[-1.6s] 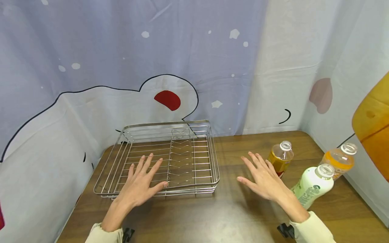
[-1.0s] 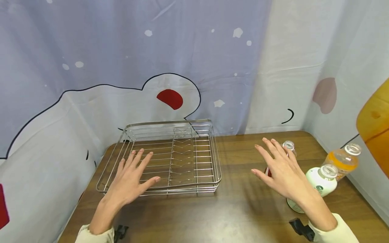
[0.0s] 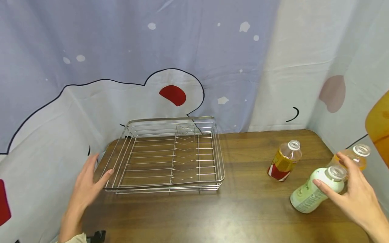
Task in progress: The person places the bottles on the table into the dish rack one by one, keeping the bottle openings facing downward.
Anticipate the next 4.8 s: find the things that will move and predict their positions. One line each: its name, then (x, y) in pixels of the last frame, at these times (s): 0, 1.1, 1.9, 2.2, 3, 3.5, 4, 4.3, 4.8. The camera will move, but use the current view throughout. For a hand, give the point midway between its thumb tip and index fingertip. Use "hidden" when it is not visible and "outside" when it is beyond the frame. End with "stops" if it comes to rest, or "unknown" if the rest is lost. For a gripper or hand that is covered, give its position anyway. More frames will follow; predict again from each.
light green plastic bottle: (317, 190) (314, 187) (314, 184) (312, 178) (289, 154) (272, 148) (256, 141) (248, 139) (234, 139)
left hand: (105, 159) (109, 167) (109, 169) (110, 169) (108, 167) (106, 160) (130, 153) (141, 150) (160, 147)
right hand: (323, 164) (308, 186) (307, 189) (305, 184) (289, 162) (274, 154) (260, 150) (254, 146) (244, 145)

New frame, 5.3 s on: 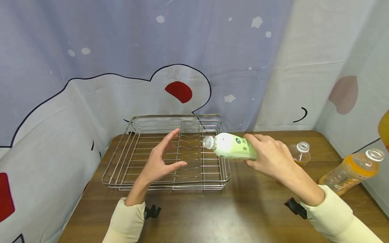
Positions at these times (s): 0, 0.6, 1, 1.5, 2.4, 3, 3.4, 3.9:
light green plastic bottle: (236, 147) (222, 154) (218, 157) (219, 157) (215, 148) (218, 150) stops
left hand: (181, 146) (197, 153) (205, 159) (204, 160) (190, 154) (192, 155) (192, 155) (190, 152)
right hand: (243, 149) (232, 152) (229, 156) (227, 155) (250, 138) (242, 144) stops

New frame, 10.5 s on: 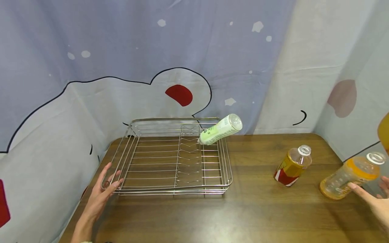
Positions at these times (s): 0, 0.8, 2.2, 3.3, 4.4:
clear bottle with orange label: (351, 177) (350, 176) (360, 164) (356, 133) (308, 126)
left hand: (113, 171) (113, 171) (113, 171) (113, 171) (123, 160)

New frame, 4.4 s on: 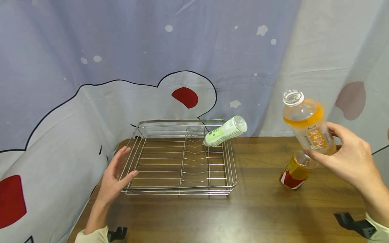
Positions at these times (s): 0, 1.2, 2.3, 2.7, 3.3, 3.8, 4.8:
clear bottle with orange label: (311, 127) (244, 145) (230, 161) stops
left hand: (130, 159) (172, 153) (199, 161) (201, 163) (205, 166) (203, 166) (200, 166)
right hand: (309, 139) (260, 146) (248, 156) (245, 157) (243, 158) (243, 159) (255, 160)

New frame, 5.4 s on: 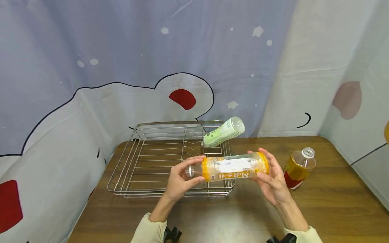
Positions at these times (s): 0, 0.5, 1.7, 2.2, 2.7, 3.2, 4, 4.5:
clear bottle with orange label: (230, 167) (231, 165) (257, 130) (251, 135) (241, 141) (234, 146) (228, 149) (226, 149)
left hand: (202, 169) (198, 166) (127, 159) (113, 166) (117, 172) stops
right hand: (254, 160) (256, 158) (281, 123) (272, 126) (258, 133) (247, 137) (236, 140) (231, 140)

